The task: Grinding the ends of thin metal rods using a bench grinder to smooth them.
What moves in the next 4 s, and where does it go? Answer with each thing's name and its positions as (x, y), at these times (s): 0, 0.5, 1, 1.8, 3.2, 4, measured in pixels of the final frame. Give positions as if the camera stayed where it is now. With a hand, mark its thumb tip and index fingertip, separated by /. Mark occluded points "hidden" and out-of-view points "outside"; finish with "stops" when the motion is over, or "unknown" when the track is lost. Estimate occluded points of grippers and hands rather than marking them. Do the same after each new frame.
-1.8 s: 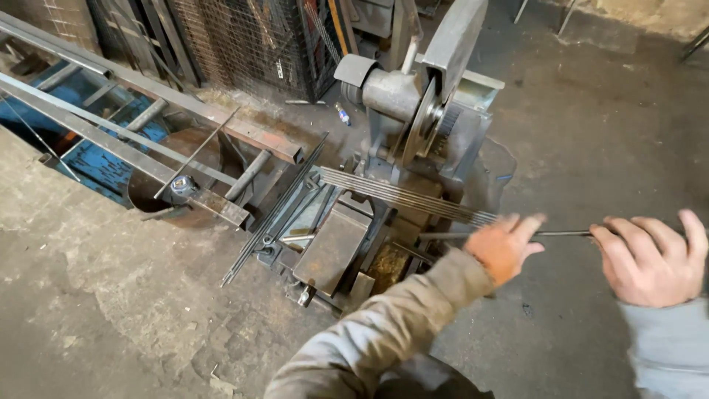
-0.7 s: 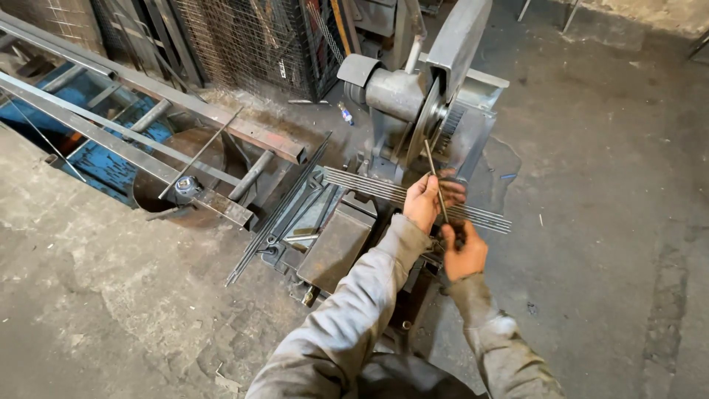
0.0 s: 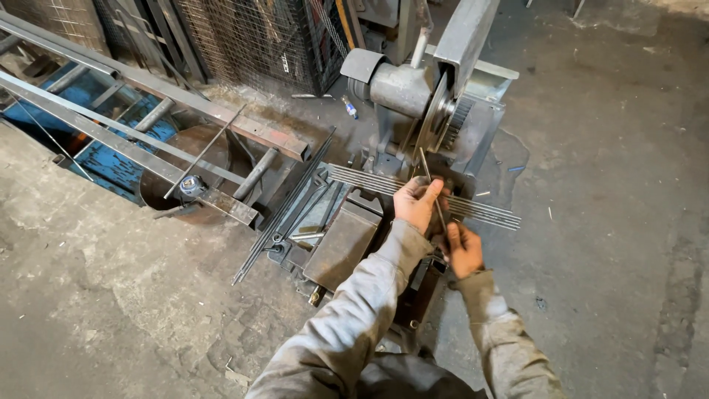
thin metal rod: (445, 231) (553, 241) (553, 251) (271, 230) hidden hidden
thin metal rod: hidden hidden hidden (427, 196) (556, 228) (566, 225)
left hand: (440, 183)/(437, 183) (450, 171)/(451, 175) (431, 235)/(415, 246) (258, 246)/(258, 248) (447, 168)/(458, 165) (452, 170)/(456, 168)
right hand: (449, 224)/(438, 233) (493, 207)/(498, 202) (458, 240)/(459, 231) (457, 215)/(458, 202) (618, 259)/(624, 264) (606, 249)/(621, 242)

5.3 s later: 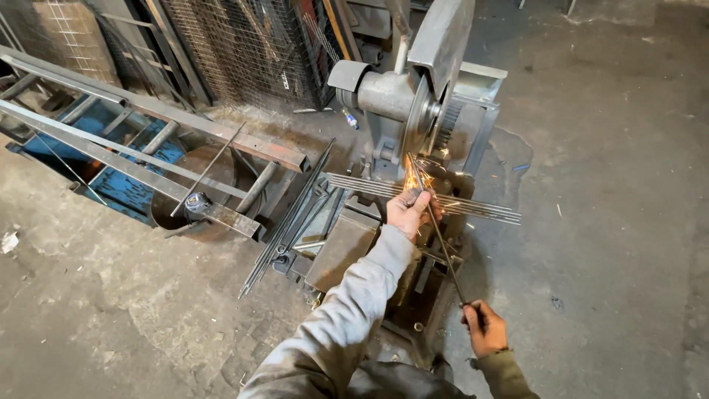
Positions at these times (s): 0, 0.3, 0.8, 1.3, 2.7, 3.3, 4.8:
thin metal rod: (454, 277) (457, 276) (459, 273) (512, 263) (568, 180) (439, 256) (445, 251)
left hand: (426, 194)/(433, 193) (431, 195)/(425, 196) (432, 196)/(433, 196) (447, 193)/(449, 191) (511, 266)/(506, 259) (420, 190)/(434, 192) (416, 191)/(422, 189)
right hand: (467, 308)/(464, 312) (470, 308)/(472, 304) (469, 299)/(465, 296) (534, 291)/(539, 285) (542, 244)/(534, 222) (430, 261)/(445, 265) (450, 255)/(451, 255)

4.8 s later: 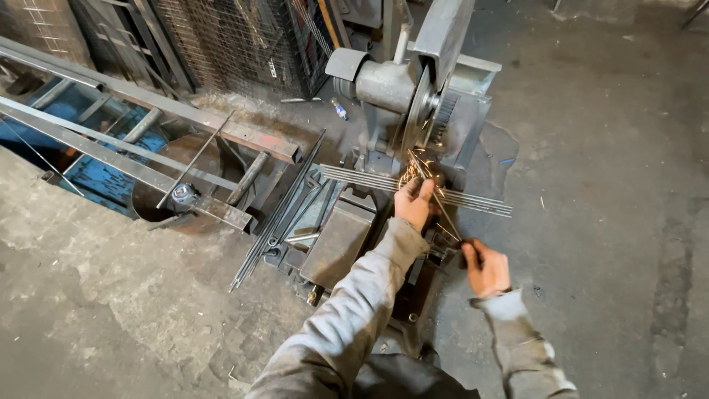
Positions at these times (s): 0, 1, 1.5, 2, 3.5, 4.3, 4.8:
thin metal rod: (460, 241) (558, 199) (560, 213) (450, 237) (654, 209) (582, 211) (574, 216)
left hand: (431, 181)/(436, 179) (451, 158)/(450, 157) (448, 159)/(453, 162) (428, 174)/(442, 172) (581, 221)/(590, 184) (462, 162)/(473, 157) (466, 174)/(467, 173)
right hand: (464, 245)/(465, 244) (524, 186)/(527, 182) (516, 196)/(524, 189) (446, 242)/(455, 242) (615, 203)/(616, 200) (597, 212)/(589, 211) (600, 213)/(584, 228)

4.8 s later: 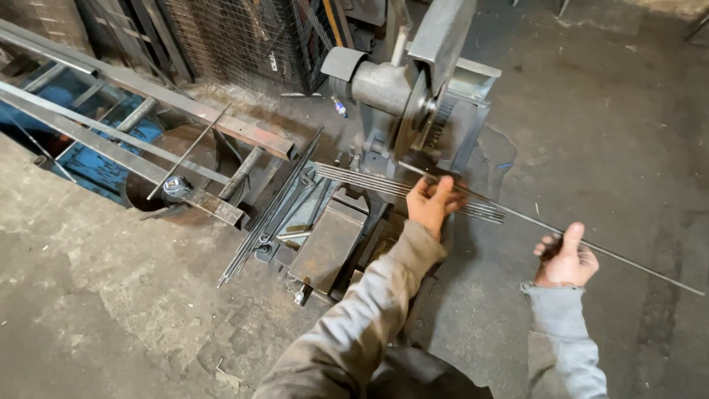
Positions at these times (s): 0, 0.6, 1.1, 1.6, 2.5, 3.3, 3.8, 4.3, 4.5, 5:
thin metal rod: (551, 228) (497, 246) (247, 235) (267, 207) hidden hidden hidden hidden hidden hidden
thin metal rod: hidden hidden hidden (414, 187) (448, 294) (414, 279) (422, 279) (439, 280) (466, 276) (549, 224)
left hand: (447, 180)/(448, 180) (397, 248)/(403, 228) (220, 272)/(221, 264) (265, 232)/(258, 225) (411, 204)/(423, 206) (406, 178)/(411, 180) (412, 180)/(401, 180) (413, 180)/(416, 182) (414, 174)/(420, 175) (432, 158)/(438, 161)
right hand: (577, 227)/(561, 240) (506, 228)/(497, 250) (431, 199)/(437, 185) (437, 200)/(435, 193) (454, 320)/(465, 320) (413, 303)/(422, 296) (424, 305)/(430, 301) (441, 299)/(449, 294) (475, 290)/(476, 287) (562, 233)/(569, 228)

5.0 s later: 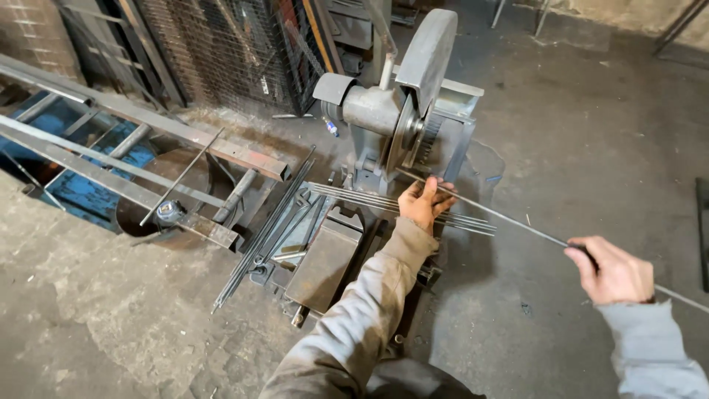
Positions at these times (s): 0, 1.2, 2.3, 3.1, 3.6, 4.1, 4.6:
thin metal rod: (554, 239) (558, 234) (452, 279) (528, 260) (559, 261) (549, 239) (548, 237)
left hand: (433, 178)/(439, 180) (436, 174)/(437, 176) (422, 195)/(431, 194) (455, 236)/(453, 232) (461, 201)/(466, 199) (426, 178)/(440, 175) (428, 182)/(438, 180)
right hand: (568, 248)/(574, 244) (568, 235)/(571, 237) (458, 301)/(457, 301) (569, 270)/(541, 262) (548, 260)/(553, 250) (524, 229)/(535, 226) (524, 226)/(530, 224)

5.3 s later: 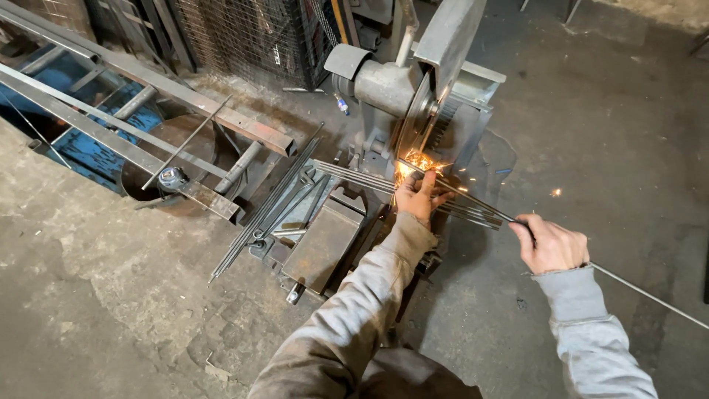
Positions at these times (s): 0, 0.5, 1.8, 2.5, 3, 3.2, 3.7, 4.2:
thin metal rod: (551, 242) (536, 250) (470, 244) (458, 260) (447, 282) (445, 279) (440, 275) (457, 275)
left hand: (431, 172)/(434, 171) (429, 172)/(430, 173) (432, 172)/(432, 171) (416, 264)/(418, 244) (394, 270)/(400, 254) (393, 272)/(400, 255) (388, 275)/(394, 256) (427, 246)/(418, 235)
right hand: (514, 223)/(522, 221) (492, 233)/(505, 216) (468, 240)/(469, 238) (465, 264)/(459, 277) (454, 279)/(449, 286) (455, 277)/(450, 279) (449, 276)/(447, 269) (462, 286)/(461, 282)

